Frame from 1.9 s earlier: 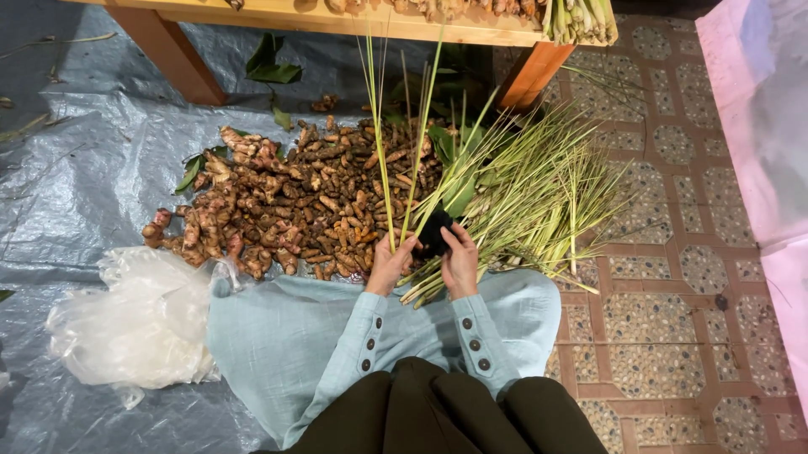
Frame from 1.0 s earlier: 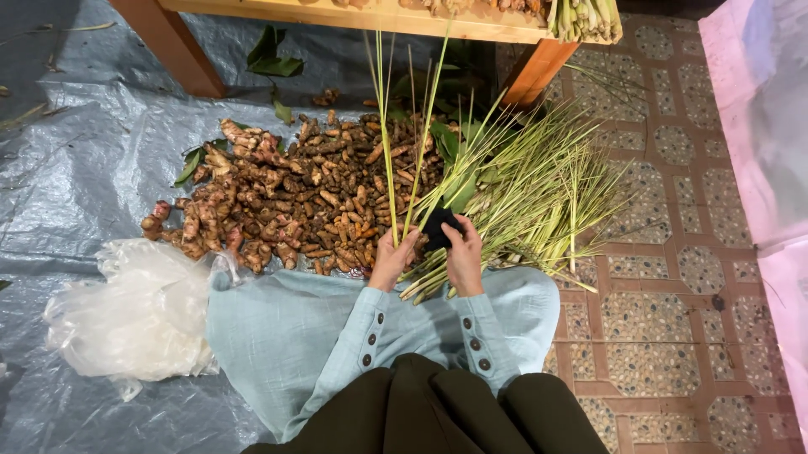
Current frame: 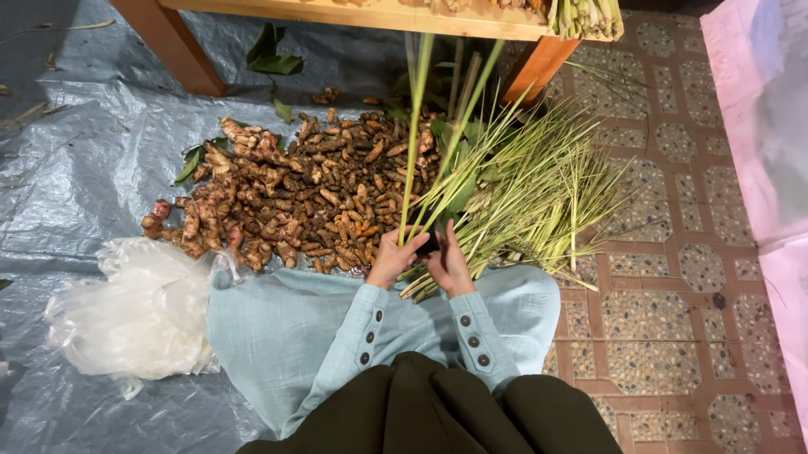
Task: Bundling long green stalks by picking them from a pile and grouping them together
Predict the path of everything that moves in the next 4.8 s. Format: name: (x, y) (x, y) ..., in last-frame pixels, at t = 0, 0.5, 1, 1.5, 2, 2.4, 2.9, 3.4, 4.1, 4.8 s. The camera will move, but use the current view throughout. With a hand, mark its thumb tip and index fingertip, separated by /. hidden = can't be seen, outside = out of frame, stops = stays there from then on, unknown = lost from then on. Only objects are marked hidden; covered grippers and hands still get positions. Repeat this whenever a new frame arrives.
black cloth: (429, 241) (435, 232) (430, 243) (484, 207) (429, 237) (418, 249) (418, 250) (448, 234) (502, 228) (435, 249)
bunch of lemongrass stalks: (423, 141) (418, 141) (436, 144) (432, 142) (393, 139) (386, 142) (381, 143) (363, 140) (419, 194) (455, 160)
left hand: (430, 237)/(427, 229) (422, 230)/(424, 234) (423, 237)/(424, 241) (426, 233)/(428, 246) (399, 216)/(416, 235) (398, 221)/(409, 228) (413, 218)/(423, 224) (402, 216)/(405, 222) (414, 268)/(411, 261) (428, 255)/(425, 248)
right hand: (450, 219)/(422, 226) (445, 224)/(432, 225) (433, 223)/(433, 224) (496, 187)/(495, 190) (436, 229)/(441, 221) (412, 246)/(417, 243) (411, 255)/(414, 246) (449, 233)/(455, 228) (511, 218)/(511, 216) (426, 239)/(428, 239)

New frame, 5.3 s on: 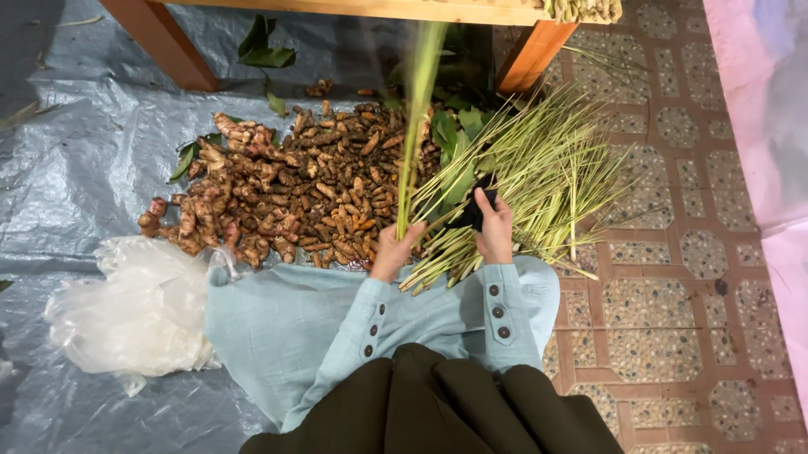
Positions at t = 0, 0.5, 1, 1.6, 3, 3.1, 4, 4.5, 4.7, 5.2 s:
black cloth: (475, 209) (429, 241) (427, 241) (483, 225) (432, 245) (425, 238) (487, 192) (432, 233) (426, 239) (430, 249)
bunch of lemongrass stalks: (414, 136) (388, 128) (383, 133) (391, 148) (375, 149) (372, 145) (390, 140) (393, 132) (400, 133) (384, 146)
left hand: (422, 226)/(418, 236) (410, 212)/(415, 229) (418, 216)/(415, 215) (415, 225)/(411, 234) (408, 240)/(404, 234) (406, 240)/(401, 232) (421, 231)/(416, 228) (417, 216)/(418, 221) (421, 216)/(417, 219) (411, 196)/(418, 219)
right hand: (474, 187)/(474, 192) (418, 228)/(420, 227) (413, 239)/(418, 241) (483, 208)/(477, 224) (446, 233)/(436, 235) (436, 232)/(426, 229) (484, 172)/(481, 178) (422, 216)/(421, 221) (423, 232)/(433, 229) (429, 233)/(433, 232)

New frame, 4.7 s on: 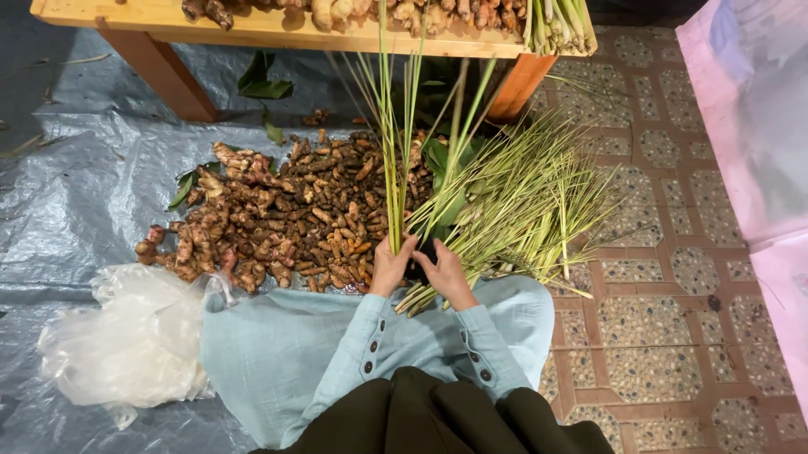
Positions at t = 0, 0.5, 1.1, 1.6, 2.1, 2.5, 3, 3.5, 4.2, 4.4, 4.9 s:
black cloth: (422, 259) (426, 269) (406, 271) (406, 271) (406, 271) (406, 271) (406, 271) (406, 271) (425, 243) (457, 233) (435, 255)
bunch of lemongrass stalks: (394, 158) (379, 170) (414, 145) (504, 57) outside outside outside outside hidden hidden hidden
left hand: (415, 236)/(412, 239) (405, 217)/(413, 239) (431, 208)/(435, 219) (509, 155)/(509, 151) outside outside/(538, 7) (507, 85)/(506, 81) (417, 189)/(418, 183) (398, 265)/(397, 259) (410, 288)/(401, 276) (383, 255)/(389, 254)
right hand: (418, 252)/(428, 249) (424, 253)/(428, 252) (466, 243)/(463, 218) (493, 182)/(506, 154) outside outside (544, 21)/outside (463, 168)/(462, 163) (431, 238)/(436, 235) (465, 231)/(469, 224) (446, 240)/(446, 239)

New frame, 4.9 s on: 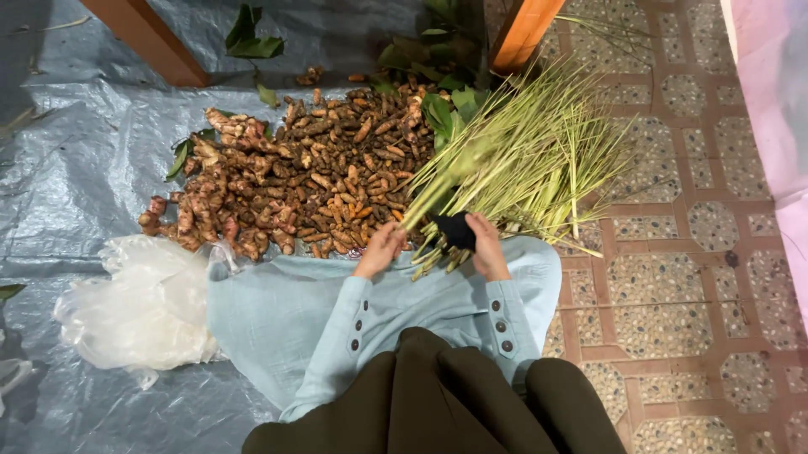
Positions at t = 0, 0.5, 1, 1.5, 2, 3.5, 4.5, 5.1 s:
black cloth: (456, 230) (418, 218) (429, 225) (475, 182) (425, 215) (454, 194) (489, 187) (445, 213)
bunch of lemongrass stalks: (444, 180) (429, 133) (461, 146) (432, 125) (373, 122) (458, 149) (464, 163) (448, 153)
left hand: (402, 232)/(408, 230) (407, 218)/(407, 213) (416, 222)/(419, 228) (417, 217)/(417, 224) (404, 190)/(420, 190) (419, 212)/(424, 191) (429, 222)/(435, 219) (419, 214)/(420, 193)
right hand: (467, 214)/(466, 212) (426, 225)/(425, 210) (425, 225)/(426, 216) (478, 185)/(481, 182) (425, 222)/(426, 215) (452, 197)/(467, 177) (487, 187)/(490, 182) (439, 215)/(442, 208)

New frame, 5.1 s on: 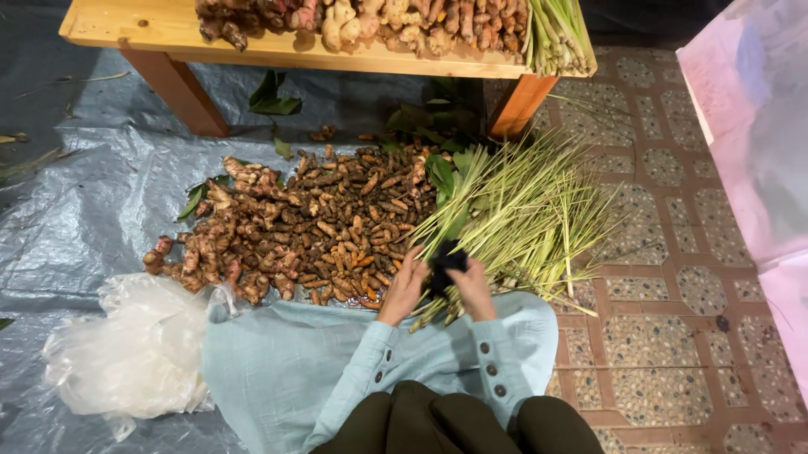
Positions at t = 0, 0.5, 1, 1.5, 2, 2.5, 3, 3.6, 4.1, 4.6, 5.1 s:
black cloth: (446, 266) (429, 279) (416, 292) (410, 290) (409, 298) (476, 274) (470, 281) (425, 281) (425, 278) (426, 282) (470, 245)
bunch of lemongrass stalks: (452, 212) (432, 200) (397, 199) (339, 215) (353, 218) (405, 219) (427, 225) (391, 211) (372, 217) (409, 214) (410, 213)
left hand: (423, 266)/(424, 247) (430, 261)/(419, 249) (407, 260)/(419, 261) (400, 251)/(384, 245) (395, 269)/(400, 269) (418, 281)/(408, 282) (425, 278)/(424, 273) (409, 277)/(411, 269) (409, 276)/(411, 268) (418, 276)/(419, 268) (423, 276)/(423, 270)
right hand: (440, 268)/(443, 261) (420, 291)/(419, 270) (426, 305)/(411, 288) (402, 293)/(404, 277) (416, 283)/(407, 285) (490, 260)/(480, 257) (481, 263)/(472, 272) (417, 273)/(419, 270) (416, 274)/(431, 259) (423, 264)/(428, 258) (463, 225)/(467, 227)

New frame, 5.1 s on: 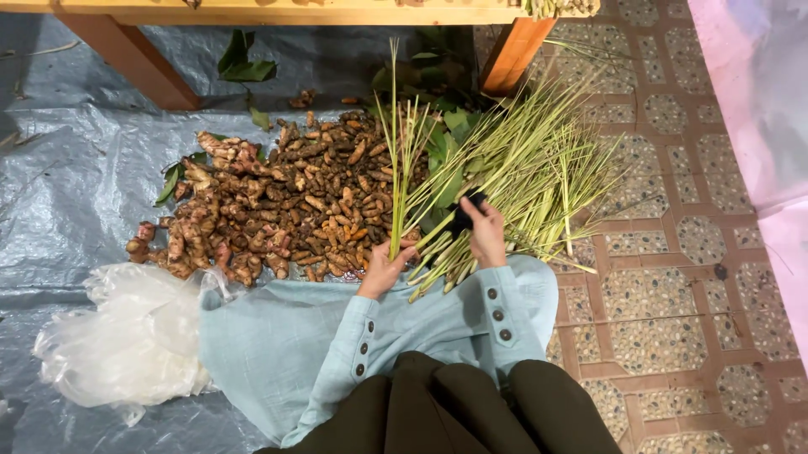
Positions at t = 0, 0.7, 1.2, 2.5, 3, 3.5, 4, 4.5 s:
black cloth: (466, 214) (434, 242) (421, 252) (480, 243) (447, 249) (426, 253) (462, 219) (453, 228)
bunch of lemongrass stalks: (400, 183) (395, 174) (401, 172) (433, 198) (399, 188) (392, 180) (397, 175) (390, 175)
left hand: (419, 249)/(417, 242) (417, 239)/(420, 240) (418, 233)/(413, 225) (426, 269)/(414, 254) (427, 255)/(421, 248) (414, 245)/(411, 244) (421, 239)/(417, 242) (417, 229)/(419, 238)
right hand: (457, 194)/(462, 195) (427, 231)/(431, 234) (410, 253)/(412, 253) (489, 221)/(471, 226) (455, 241)/(464, 224) (416, 236)/(420, 237) (452, 194)/(456, 198) (437, 212)/(444, 215)

